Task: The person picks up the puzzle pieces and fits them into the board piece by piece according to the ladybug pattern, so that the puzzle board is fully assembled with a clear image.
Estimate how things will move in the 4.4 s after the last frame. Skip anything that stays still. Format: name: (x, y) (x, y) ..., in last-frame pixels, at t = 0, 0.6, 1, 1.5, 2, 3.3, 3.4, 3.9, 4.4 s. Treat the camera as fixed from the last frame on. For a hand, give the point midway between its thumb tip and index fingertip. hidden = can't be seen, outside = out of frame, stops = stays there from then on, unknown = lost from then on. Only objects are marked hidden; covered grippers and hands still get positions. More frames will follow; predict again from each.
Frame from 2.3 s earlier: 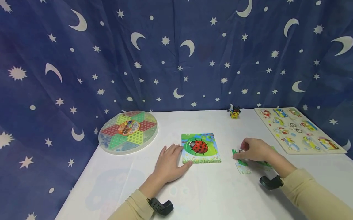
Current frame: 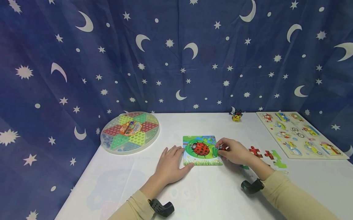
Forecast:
green ladybug-head puzzle piece: (217, 150) (210, 152) (203, 151) (198, 150) (193, 148) stops
right hand: (217, 150) (210, 150) (205, 150) (200, 151) (196, 150) stops

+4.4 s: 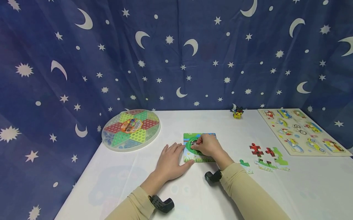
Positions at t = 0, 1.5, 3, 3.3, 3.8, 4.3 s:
right hand: (194, 146) (209, 142) (243, 145) (249, 146) (253, 149) (254, 150)

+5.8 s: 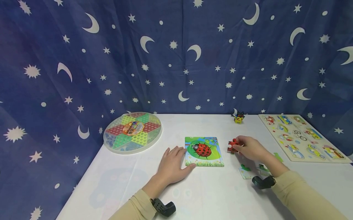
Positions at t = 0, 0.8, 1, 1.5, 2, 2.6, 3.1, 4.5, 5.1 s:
red black-spotted puzzle piece: (234, 146) (218, 147) (215, 147) (210, 148) (204, 149) stops
right hand: (232, 147) (217, 145) (214, 146) (208, 146) (203, 145) (202, 145) (203, 146) (214, 141) (235, 145)

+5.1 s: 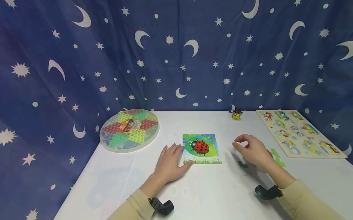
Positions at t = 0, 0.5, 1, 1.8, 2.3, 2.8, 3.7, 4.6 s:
red and light-green puzzle piece: (274, 153) hidden hidden hidden hidden hidden (252, 145) (227, 146)
right hand: (233, 143) (248, 143) (260, 145) unknown

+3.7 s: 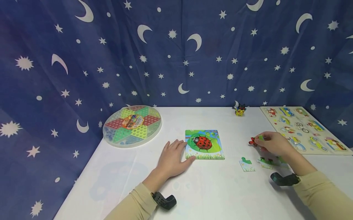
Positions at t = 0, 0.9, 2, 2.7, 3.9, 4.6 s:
red and light-green puzzle piece: (256, 141) (230, 142) (218, 142) (215, 144) stops
right hand: (254, 141) (229, 142) (218, 141) (216, 141) (216, 141) (228, 148)

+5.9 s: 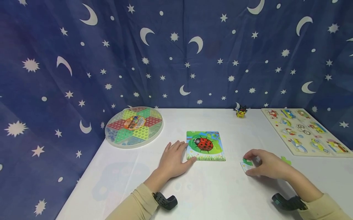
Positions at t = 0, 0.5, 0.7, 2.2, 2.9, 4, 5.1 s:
white and green corner puzzle piece: (247, 166) (243, 163) (242, 162) (228, 151) (221, 151) (204, 152) (195, 153)
right hand: (244, 166) (240, 164) (239, 163) (224, 151) (218, 152) (203, 152) (196, 152)

